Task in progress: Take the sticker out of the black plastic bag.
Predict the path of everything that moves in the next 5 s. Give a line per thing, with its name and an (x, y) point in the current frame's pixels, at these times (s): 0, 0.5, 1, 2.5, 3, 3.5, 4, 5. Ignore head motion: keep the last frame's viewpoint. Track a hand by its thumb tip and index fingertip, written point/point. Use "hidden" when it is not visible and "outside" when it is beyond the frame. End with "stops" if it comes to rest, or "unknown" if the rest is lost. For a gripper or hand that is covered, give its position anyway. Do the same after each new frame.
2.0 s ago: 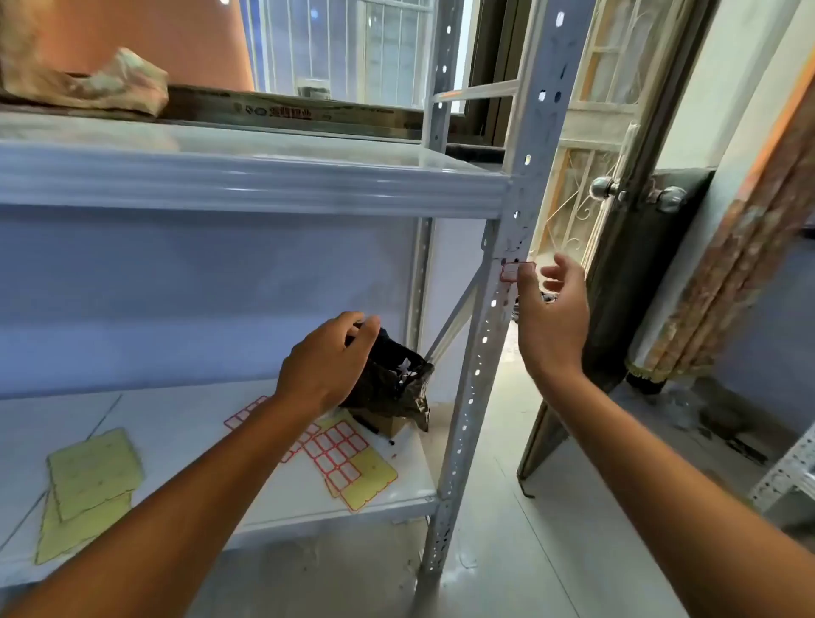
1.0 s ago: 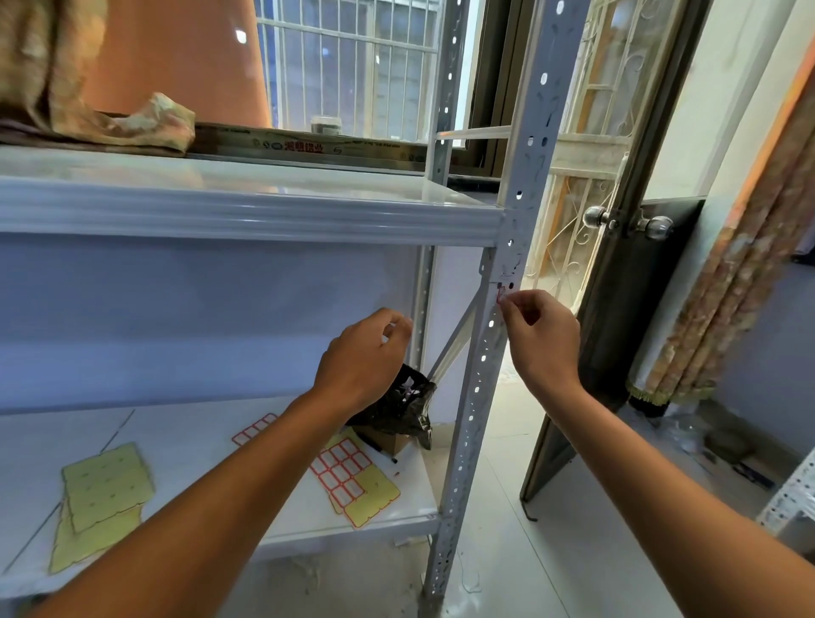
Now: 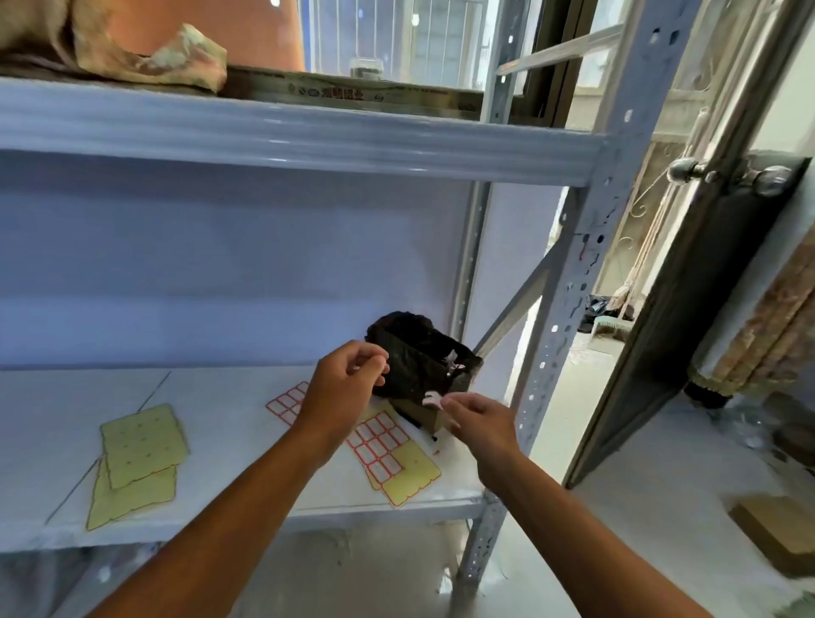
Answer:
small torn red-bordered sticker: (433, 399) (447, 361) hidden hidden hidden hidden hidden hidden
left hand: (377, 354)/(389, 357) (378, 393)/(393, 395) (488, 347)/(489, 325) (560, 334)/(575, 323) (531, 326)/(546, 313) (485, 353)/(500, 338) (530, 380)/(551, 366) (461, 343)/(485, 338)
right hand: (444, 401)/(440, 402) (450, 348)/(452, 350) (549, 305)/(562, 304) (585, 259)/(598, 254) (599, 248)/(600, 252) (592, 247)/(588, 254) (598, 248)/(591, 253) (606, 263)/(603, 264)

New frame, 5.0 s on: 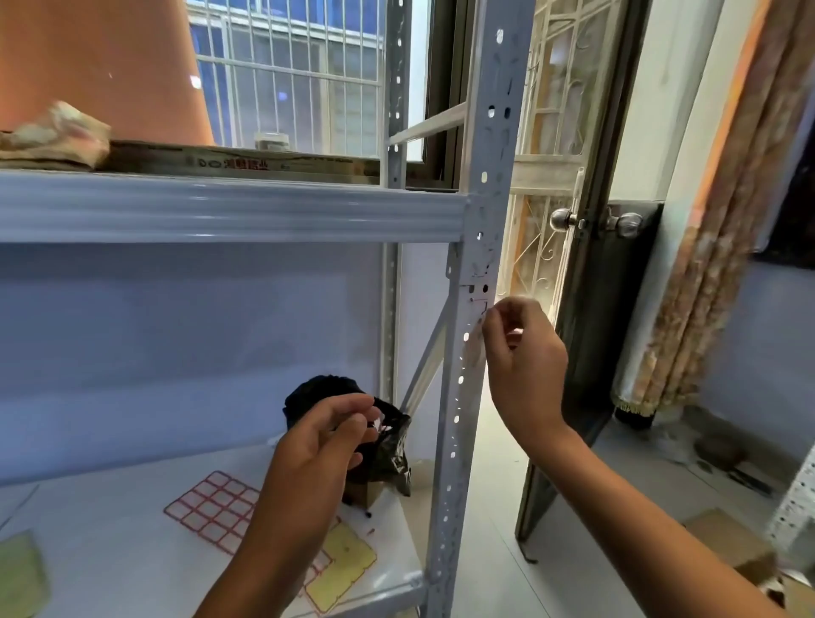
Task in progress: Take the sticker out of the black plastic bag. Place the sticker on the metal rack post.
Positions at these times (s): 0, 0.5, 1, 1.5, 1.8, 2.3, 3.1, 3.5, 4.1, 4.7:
partly used yellow sheet of red-bordered stickers: (335, 561) (335, 561) (335, 561) (335, 561) (323, 550) (336, 535) (409, 407) (414, 426) (405, 426) (403, 436)
left hand: (352, 412)/(378, 404) (277, 387)/(303, 380) (230, 380)/(252, 367) (275, 386)/(300, 378) (275, 395)/(301, 389) (268, 384)/(294, 376) (378, 446)/(376, 398) (365, 431)/(375, 408) (357, 421)/(366, 418) (365, 421)/(372, 418)
right hand: (493, 311)/(492, 312) (341, 455)/(334, 457) (376, 404)/(370, 409) (349, 402)/(350, 385) (306, 551)/(344, 516) (332, 537)/(345, 518) (385, 443)/(386, 410) (390, 434)/(377, 425) (388, 436)/(377, 424) (384, 424)/(392, 415)

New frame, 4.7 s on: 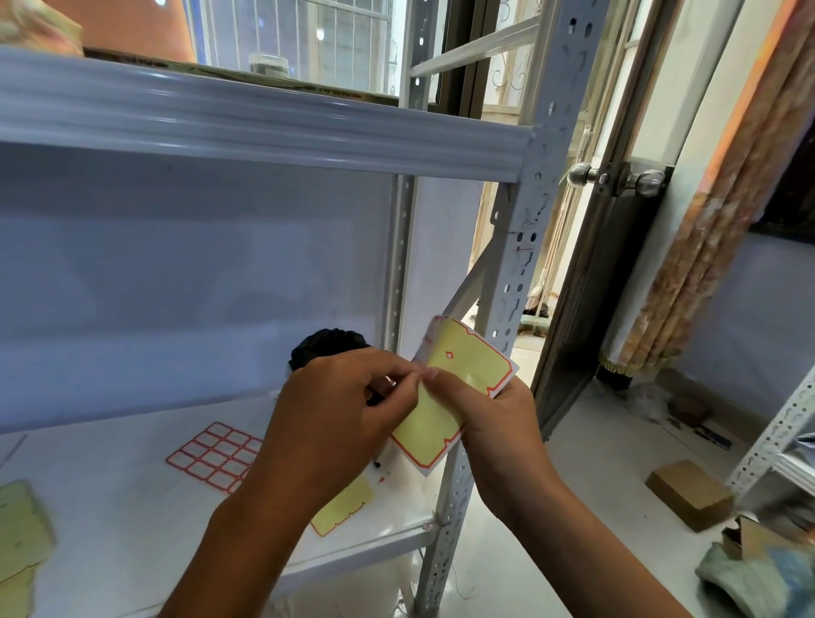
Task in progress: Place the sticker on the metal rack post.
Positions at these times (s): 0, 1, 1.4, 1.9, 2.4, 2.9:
partly used yellow sheet of red-bordered stickers: (448, 387) (384, 462) (355, 472) (387, 486) stops
fresh white sticker with red border: hidden (375, 354) (380, 350) (400, 350) (447, 347) (545, 258)
left hand: (422, 370)/(421, 368) (357, 338)/(359, 341) (358, 337)/(362, 343) (385, 348)/(387, 344) (442, 355)/(434, 329) (542, 255)/(532, 246)
right hand: (431, 374)/(443, 365) (381, 454)/(387, 444) (369, 501)/(379, 497) (427, 343)/(387, 384) (452, 346)/(445, 340) (543, 263)/(549, 257)

